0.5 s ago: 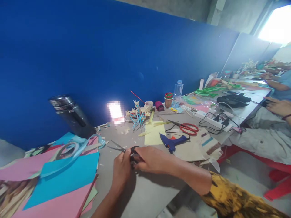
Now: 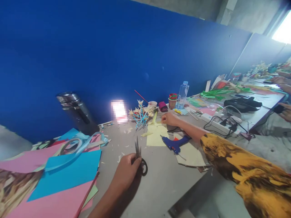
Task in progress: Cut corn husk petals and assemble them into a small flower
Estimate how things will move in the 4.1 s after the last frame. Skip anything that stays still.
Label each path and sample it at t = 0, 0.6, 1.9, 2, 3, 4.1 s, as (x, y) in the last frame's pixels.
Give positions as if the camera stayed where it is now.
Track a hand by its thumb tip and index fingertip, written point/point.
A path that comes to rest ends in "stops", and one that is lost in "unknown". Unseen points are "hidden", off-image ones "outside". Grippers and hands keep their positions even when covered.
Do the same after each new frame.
black-handled scissors: (140, 159) (133, 171) stops
yellow-green corn husk piece: (155, 117) (145, 143) (133, 151) (133, 151) (119, 165) (119, 187)
thin corn husk strip: hidden hidden hidden hidden (137, 143) (127, 151)
left hand: (141, 158)/(141, 167) (139, 145)/(141, 149) (131, 150)/(131, 156) (132, 151)/(132, 157) (120, 159)/(115, 162) (126, 146)/(126, 148)
right hand: (160, 120)/(161, 119) (136, 134)/(141, 133) (136, 150)/(136, 155) (137, 151)/(137, 156) (134, 145)/(137, 147) (128, 150)/(133, 158)

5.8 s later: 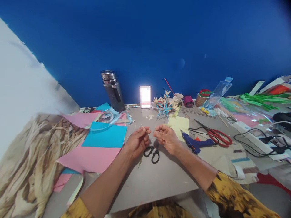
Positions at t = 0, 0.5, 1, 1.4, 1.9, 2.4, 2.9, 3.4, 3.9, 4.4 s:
left hand: (148, 129)/(148, 129) (156, 135)/(157, 136) (152, 133)/(152, 138) (155, 137)/(157, 139) (151, 135)/(153, 137) (156, 136)/(152, 139) (153, 137)/(150, 140) (149, 135)/(152, 137) (146, 134)/(154, 133) (149, 135)/(152, 126)
right hand: (155, 133)/(157, 131) (151, 139)/(150, 139) (154, 135)/(154, 134) (155, 134)/(157, 132) (154, 136)/(156, 133) (155, 135)/(155, 134) (154, 138)/(154, 137) (155, 135)/(155, 134) (156, 133)/(155, 133) (156, 134)/(153, 128)

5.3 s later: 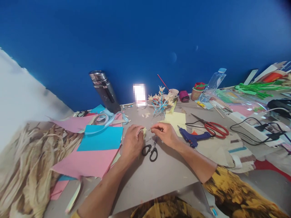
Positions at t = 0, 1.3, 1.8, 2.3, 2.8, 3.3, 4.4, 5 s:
thin corn husk strip: (150, 130) (150, 130) (148, 131) (148, 133) (147, 134) (146, 136) (147, 133) (147, 140)
left hand: (142, 131)/(146, 128) (147, 132)/(149, 136) (148, 133)/(147, 132) (149, 132)/(147, 132) (148, 131)/(145, 134) (148, 131)/(146, 133) (146, 130)/(147, 135) (147, 130)/(147, 135)
right hand: (153, 130)/(151, 131) (153, 129)/(152, 132) (151, 132)/(151, 134) (150, 134)/(149, 136) (150, 134)/(148, 137) (149, 135)/(148, 137) (148, 130)/(144, 140) (146, 134)/(147, 141)

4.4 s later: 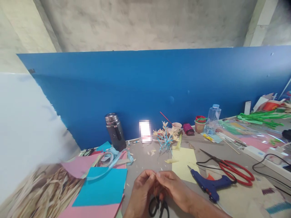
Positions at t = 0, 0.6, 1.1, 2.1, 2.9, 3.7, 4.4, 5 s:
thin corn husk strip: (156, 178) (156, 188) (159, 188) (158, 182) (158, 180) (159, 180) (157, 177) (158, 180)
left hand: (154, 173)/(156, 180) (155, 173)/(155, 181) (156, 174)/(155, 182) (159, 180)/(155, 182) (160, 180)/(157, 180) (160, 179)/(155, 180) (157, 174)/(157, 173) (159, 178)/(156, 180)
right hand: (156, 174)/(152, 188) (154, 179)/(155, 190) (153, 180)/(155, 190) (157, 186)/(158, 192) (157, 186)/(156, 188) (159, 185)/(161, 189) (158, 180)/(161, 187) (156, 182)/(158, 188)

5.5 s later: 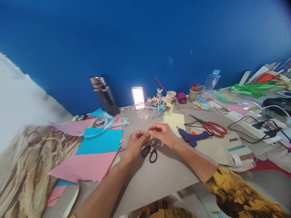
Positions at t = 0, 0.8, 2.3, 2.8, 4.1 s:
thin corn husk strip: (149, 134) (151, 136) (154, 138) stops
blue hot glue gun: (191, 139) (191, 139) (188, 138) (182, 138) (176, 146)
left hand: (150, 135)/(148, 137) (155, 138)/(155, 140) (154, 137)/(149, 138) (155, 137)/(150, 138) (157, 140)/(154, 143)
right hand: (149, 133)/(148, 131) (151, 132)/(149, 135) (196, 137)/(191, 138) (191, 145)/(183, 135) (183, 153)/(176, 147)

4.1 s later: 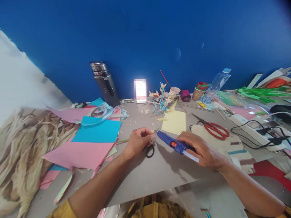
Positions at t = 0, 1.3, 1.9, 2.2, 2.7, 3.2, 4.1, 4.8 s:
thin corn husk strip: (154, 133) (154, 132) (154, 132) (154, 132) (157, 133) (159, 135) (158, 136) (160, 137)
blue hot glue gun: (175, 144) (176, 144) (181, 140) (187, 133) (202, 139) stops
left hand: (155, 136)/(153, 138) (156, 136)/(152, 139) (155, 136)/(152, 138) (156, 136)/(152, 138) (159, 140)/(156, 142) (160, 142)/(157, 144) (157, 141)/(155, 144) (161, 141)/(157, 143)
right hand: (182, 151)/(175, 145) (181, 151)/(176, 146) (187, 144)/(183, 134) (192, 138)/(190, 130) (170, 137)/(164, 129) (161, 133)/(166, 139) (164, 137)/(163, 139) (165, 135)/(163, 137)

